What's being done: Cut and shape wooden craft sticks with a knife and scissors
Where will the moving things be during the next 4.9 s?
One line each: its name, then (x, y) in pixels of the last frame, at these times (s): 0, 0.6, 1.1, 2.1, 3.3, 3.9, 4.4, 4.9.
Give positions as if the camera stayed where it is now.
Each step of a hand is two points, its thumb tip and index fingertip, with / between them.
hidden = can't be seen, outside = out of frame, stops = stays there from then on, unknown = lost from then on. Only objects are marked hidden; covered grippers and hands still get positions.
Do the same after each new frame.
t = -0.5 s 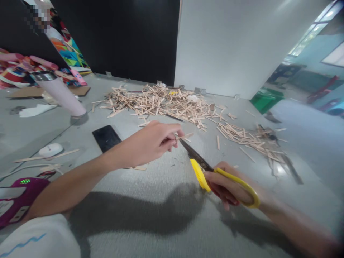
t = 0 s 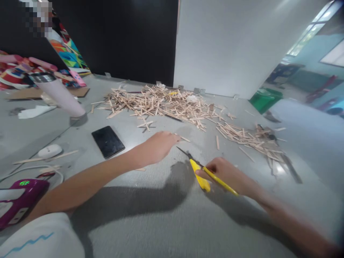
red and yellow scissors: (205, 169) (213, 167) (214, 173) (213, 170) (210, 176) (211, 177) (210, 175) (212, 171)
left hand: (169, 144)/(178, 146) (183, 132)/(182, 134) (188, 138)/(180, 137) (184, 140)/(183, 140) (178, 138)/(177, 137) (181, 142)/(184, 143) (174, 142)/(183, 145) (175, 141)/(181, 144)
right hand: (193, 174)/(216, 180) (208, 169)/(216, 188) (213, 172)/(225, 200) (207, 172)/(223, 200) (207, 179)/(218, 202) (204, 177)/(220, 203) (197, 181)/(220, 201) (200, 172)/(224, 202)

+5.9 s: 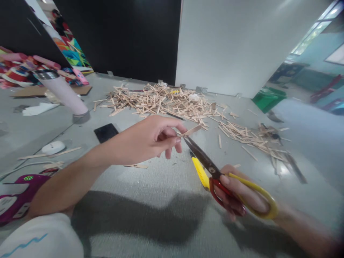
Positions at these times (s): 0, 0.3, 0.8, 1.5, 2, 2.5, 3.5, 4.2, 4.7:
red and yellow scissors: (217, 176) (218, 175) (214, 171) (219, 170) (222, 177) (221, 175) (207, 169) (211, 164) (215, 174)
wooden craft stick: (185, 134) (186, 139) (182, 138) (189, 139) (187, 132) (188, 135) (172, 144) (185, 116) (185, 126)
left hand: (182, 141)/(187, 141) (181, 141)/(187, 144) (178, 138)/(186, 143) (185, 141)/(185, 142) (189, 142)/(184, 141) (185, 140)/(182, 143) (167, 147)/(169, 153) (176, 121)/(178, 127) (189, 135)/(183, 137)
right hand: (216, 175)/(229, 205) (212, 176)/(226, 202) (204, 172)/(232, 202) (210, 170)/(223, 195) (226, 180)/(227, 210) (221, 177)/(231, 204) (200, 179)/(222, 191) (198, 173)/(218, 182) (212, 182)/(218, 194)

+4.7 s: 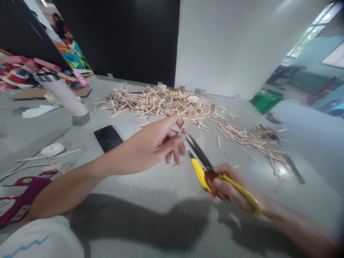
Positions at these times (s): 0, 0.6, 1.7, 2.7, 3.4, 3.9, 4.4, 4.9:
red and yellow scissors: (214, 174) (216, 177) (220, 177) (217, 151) stops
yellow utility knife: (199, 173) (199, 173) (199, 173) (199, 173) (202, 170) (205, 161) (200, 160) (199, 160)
wooden craft stick: (184, 127) (187, 134) (192, 138) (191, 123) (180, 152) (182, 158) stops
left hand: (189, 136)/(182, 138) (190, 144)/(187, 139) (180, 133)/(181, 146) (190, 135)/(177, 154) (182, 154)/(182, 160) (188, 163)/(185, 161) (187, 168)/(190, 165) (188, 167)/(188, 167)
right hand: (211, 182)/(217, 195) (208, 185)/(218, 199) (210, 187)/(223, 201) (214, 154)/(223, 159) (203, 165)/(194, 167) (195, 163)/(197, 161) (193, 169)/(192, 165) (192, 169)/(191, 165)

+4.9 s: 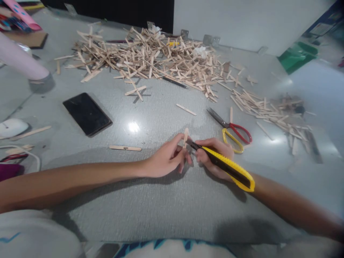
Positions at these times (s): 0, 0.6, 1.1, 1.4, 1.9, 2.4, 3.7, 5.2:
yellow utility knife: (226, 164) (230, 170) (229, 171) (230, 168) (228, 172) (231, 178) hidden (250, 182)
wooden craft stick: (185, 140) (186, 139) (186, 140) (186, 140) (185, 140) (185, 141) (195, 151) (191, 150)
left hand: (191, 148)/(192, 148) (191, 151)/(191, 148) (191, 151)/(191, 149) (192, 151)/(191, 149) (192, 151)/(191, 148) (191, 151)/(191, 148) (191, 153)/(193, 157) (185, 151)/(188, 154)
right hand: (197, 151)/(196, 148) (199, 150)/(196, 148) (197, 150)/(196, 150) (197, 148)/(195, 149) (196, 151)/(194, 151) (195, 155)/(192, 155) (203, 144)/(202, 139) (197, 152)/(193, 148)

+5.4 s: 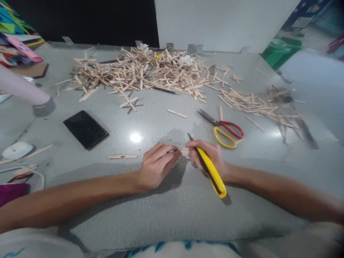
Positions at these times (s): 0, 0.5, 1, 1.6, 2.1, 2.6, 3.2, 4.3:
yellow utility knife: (210, 167) (209, 168) (211, 163) (212, 160) (210, 161) (213, 165) (218, 171) (205, 168)
wooden craft stick: (184, 151) (183, 153) (182, 149) (184, 142) (181, 143) (185, 132) (190, 149) (180, 142)
left hand: (178, 155)/(182, 157) (177, 154)/(180, 157) (171, 149)/(173, 155) (173, 150)/(175, 150) (177, 153)/(179, 156) (179, 159)/(189, 145) (176, 158)/(184, 140) (174, 157)/(180, 136)
right hand: (189, 153)/(185, 149) (189, 154)/(184, 150) (193, 146)/(188, 144) (195, 142)/(193, 137) (192, 146)/(193, 141) (188, 156)/(193, 149) (194, 156)/(198, 153) (191, 155)/(189, 156)

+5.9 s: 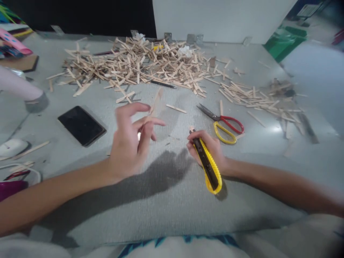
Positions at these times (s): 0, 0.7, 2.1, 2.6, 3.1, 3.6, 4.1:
notched wooden craft stick with dark mark: (121, 153) (121, 153) (121, 153) (121, 153) (120, 151) (120, 150) (117, 146)
left hand: (153, 124)/(158, 120) (154, 135)/(157, 140) (162, 120)/(161, 124) (155, 91)/(151, 95) (138, 140)/(139, 146) (143, 130)/(137, 133) (157, 102)/(153, 104)
right hand: (188, 145)/(190, 142) (191, 146)/(192, 143) (188, 152)/(187, 147) (188, 150)/(188, 146) (188, 151)/(188, 146) (188, 151)/(187, 147) (187, 153)/(185, 148)

